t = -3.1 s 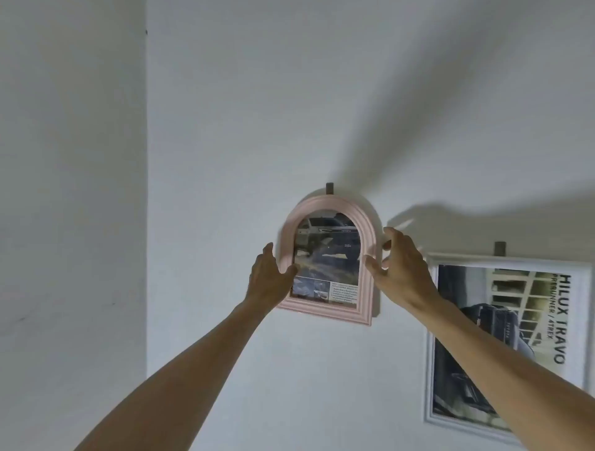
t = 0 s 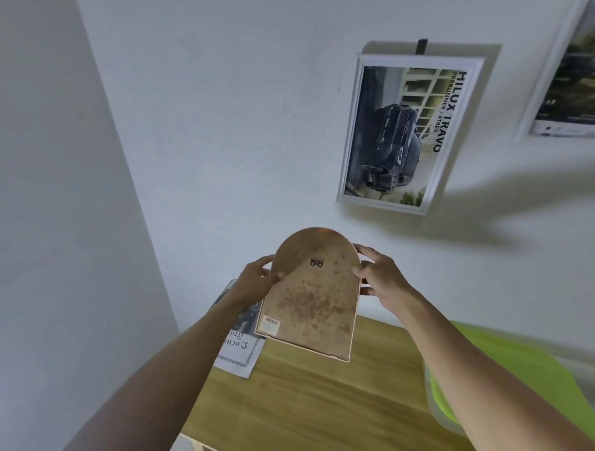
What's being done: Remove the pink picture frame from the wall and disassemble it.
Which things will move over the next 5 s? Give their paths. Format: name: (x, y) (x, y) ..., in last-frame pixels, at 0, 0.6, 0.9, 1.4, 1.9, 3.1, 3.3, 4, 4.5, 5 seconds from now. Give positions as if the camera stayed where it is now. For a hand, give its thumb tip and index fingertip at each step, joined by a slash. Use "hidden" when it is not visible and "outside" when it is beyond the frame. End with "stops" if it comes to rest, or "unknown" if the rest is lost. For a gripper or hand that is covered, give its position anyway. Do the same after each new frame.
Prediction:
pink arched picture frame: (311, 294) (321, 308) (312, 328) (291, 331) (291, 321) (296, 337) (293, 332) (304, 349) (320, 350) (308, 347)
stained brown arched backing board: (311, 294) (321, 308) (312, 328) (295, 330) (295, 316) (367, 359) (374, 361) (377, 371) (389, 372) (388, 372)
arched paper with car dashboard pictures: hidden hidden hidden hidden hidden (294, 330) (294, 328) (306, 344) (321, 345) (309, 342)
left hand: (283, 275)/(275, 257) (286, 296)/(292, 274) (283, 308)/(286, 291) (258, 316)/(261, 296) (257, 310)/(258, 288) (268, 333)/(271, 310) (268, 330)/(268, 307) (280, 349)/(276, 326) (296, 350)/(288, 327) (281, 346)/(280, 322)
right hand: (358, 271)/(348, 248) (339, 269)/(337, 245) (336, 287)/(337, 270) (320, 283)/(329, 287) (325, 318)/(323, 324) (407, 379)/(406, 355) (415, 378)/(414, 360) (390, 385)/(406, 366) (385, 375)/(395, 369) (342, 357)/(340, 342)

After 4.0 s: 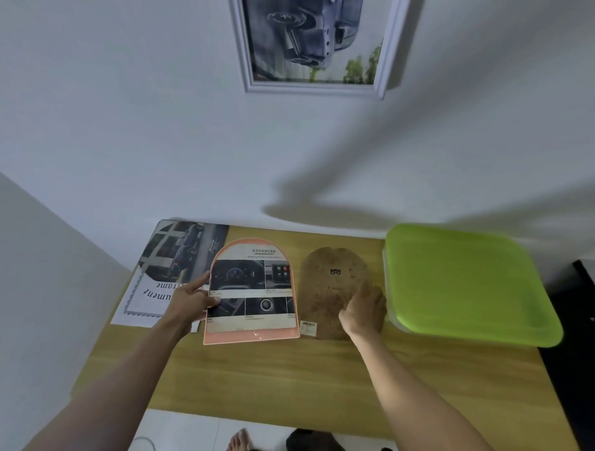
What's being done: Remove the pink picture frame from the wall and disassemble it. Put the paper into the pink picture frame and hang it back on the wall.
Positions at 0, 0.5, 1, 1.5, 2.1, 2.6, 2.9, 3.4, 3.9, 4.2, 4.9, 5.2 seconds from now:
pink arched picture frame: (251, 292) (269, 289) (256, 288) (255, 292) stops
stained brown arched backing board: (336, 293) (348, 291) stops
arched paper with car dashboard pictures: (251, 288) (269, 285) (255, 284) (254, 289) (254, 292) (253, 293) (262, 287) (315, 327) (401, 393) (440, 398) stops
left hand: (218, 303)/(212, 275) (237, 300)/(228, 273) (222, 297)/(217, 269) (224, 303)/(222, 293) (229, 313)/(223, 303) (233, 314)/(224, 296) (221, 293)/(223, 283) (269, 326)/(276, 302) (353, 398)/(356, 362) (397, 409)/(391, 372) (412, 412)/(411, 378) (390, 390)/(383, 356)
right hand: (349, 307)/(366, 284) (343, 298)/(354, 287) (295, 292)/(292, 275) (296, 307)/(285, 291) (271, 299)/(286, 298) (282, 298)/(282, 296) (292, 302)/(292, 298) (348, 350)/(352, 336) (445, 420)/(444, 405) (487, 421)/(486, 401) (464, 402)/(470, 375) (445, 384)/(447, 360)

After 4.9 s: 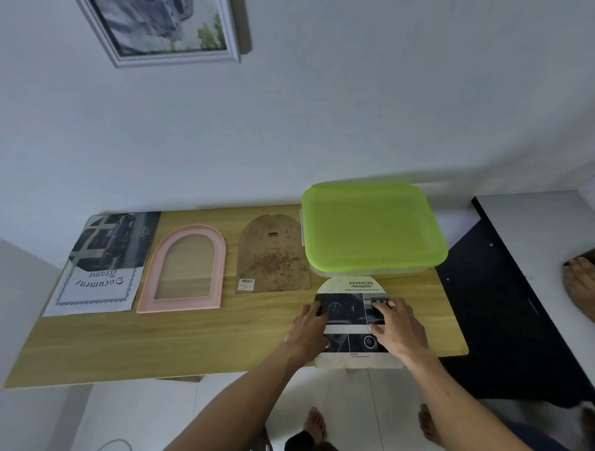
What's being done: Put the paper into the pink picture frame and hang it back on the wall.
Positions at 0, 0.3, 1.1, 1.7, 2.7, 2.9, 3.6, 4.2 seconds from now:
arched paper with car dashboard pictures: (356, 322) (351, 323) (318, 304) stops
arched paper with dark pickup truck photo: (114, 241) (114, 241) (114, 241) (110, 238) (89, 225) (72, 209) (165, 253) (170, 262)
left hand: (325, 339)/(327, 312) (304, 323)/(299, 297) (121, 275)/(110, 265) (80, 262)/(70, 262) (56, 235)/(65, 241) (41, 222)/(60, 228) (136, 259)/(140, 248) (148, 270)/(151, 256)
right hand: (369, 322)/(376, 301) (348, 309)/(352, 290) (152, 272)/(159, 256) (107, 272)/(111, 254) (105, 255)/(91, 241) (92, 220)/(88, 214) (198, 253)/(205, 241) (203, 266)/(217, 246)

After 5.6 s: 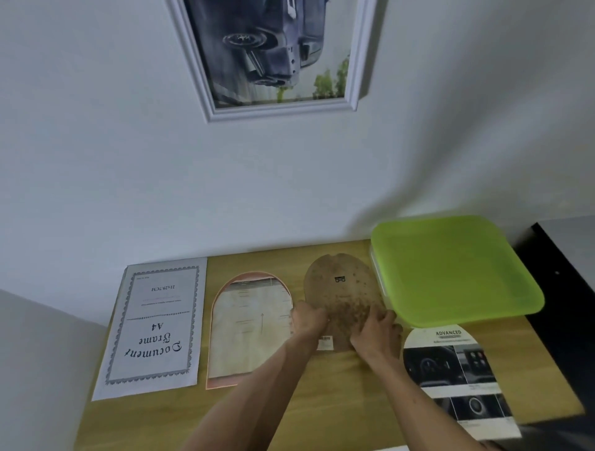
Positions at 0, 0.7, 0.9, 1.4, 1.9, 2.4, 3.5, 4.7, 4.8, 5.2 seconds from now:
pink arched picture frame: (251, 329) (251, 329) (251, 329) (251, 329) (251, 329) (251, 329) (251, 329) (247, 318) (245, 311) (258, 304)
stained brown arched backing board: (344, 302) (271, 300) (254, 312) (253, 329) (253, 330) (254, 330) (254, 330) (249, 317) (248, 309) (266, 310)
left hand: (325, 315)/(317, 313) (232, 328)/(232, 302) (208, 344)/(211, 316) (208, 365)/(210, 357) (216, 343)/(219, 307) (217, 347)/(229, 292) (226, 349)/(228, 312) (201, 320)/(197, 308) (204, 311)/(198, 299) (261, 301)/(256, 288)
right hand: (356, 326)/(376, 309) (303, 329)/(313, 303) (285, 342)/(296, 315) (283, 358)/(288, 341) (282, 355)/(278, 300) (282, 356)/(261, 288) (281, 345)/(266, 306) (270, 319)/(280, 298) (260, 302)/(271, 284) (237, 250)/(252, 247)

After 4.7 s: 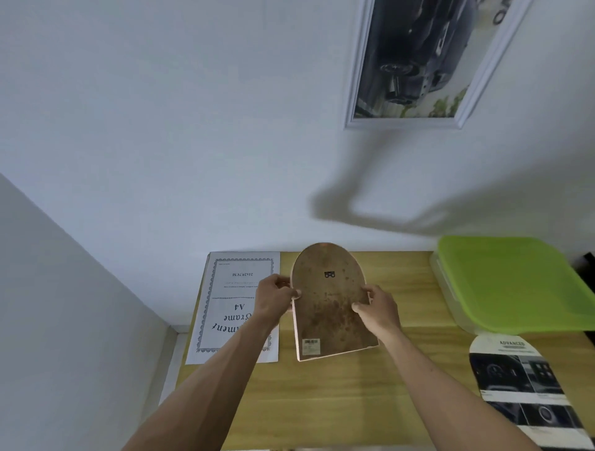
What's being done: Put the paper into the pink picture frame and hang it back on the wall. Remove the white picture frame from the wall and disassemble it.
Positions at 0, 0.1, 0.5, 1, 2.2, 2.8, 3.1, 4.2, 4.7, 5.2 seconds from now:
pink arched picture frame: (331, 302) (333, 294) (374, 273) (404, 226) outside outside outside outside stops
stained brown arched backing board: (332, 302) (335, 294) (386, 287) hidden hidden hidden hidden hidden hidden hidden
arched paper with dark pickup truck photo: hidden hidden hidden (406, 226) outside outside outside outside stops
white rectangular picture frame with Hilux poster: (426, 51) (426, 51) (426, 51) (426, 51) (426, 51) (426, 51) (426, 51) (426, 51) (425, 28) (415, 41)
left hand: (298, 296)/(294, 286) (306, 287)/(301, 276) (393, 268)/(390, 257) (389, 187)/(364, 152) outside outside outside outside outside outside
right hand: (354, 305)/(360, 288) (350, 287)/(357, 274) (373, 226)/(376, 228) (483, 156)/(473, 149) outside outside outside outside outside outside

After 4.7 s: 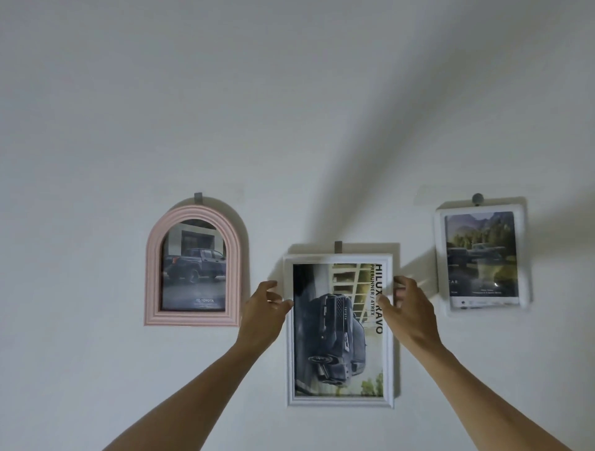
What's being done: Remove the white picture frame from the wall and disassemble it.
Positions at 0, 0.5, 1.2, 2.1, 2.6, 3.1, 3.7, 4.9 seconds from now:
white rectangular picture frame with Hilux poster: (339, 330) (338, 339) outside outside outside outside outside outside
left hand: (292, 298)/(279, 283) (285, 311)/(283, 301) outside outside outside outside outside outside
right hand: (377, 296)/(391, 280) (387, 305)/(391, 296) outside outside outside outside outside outside

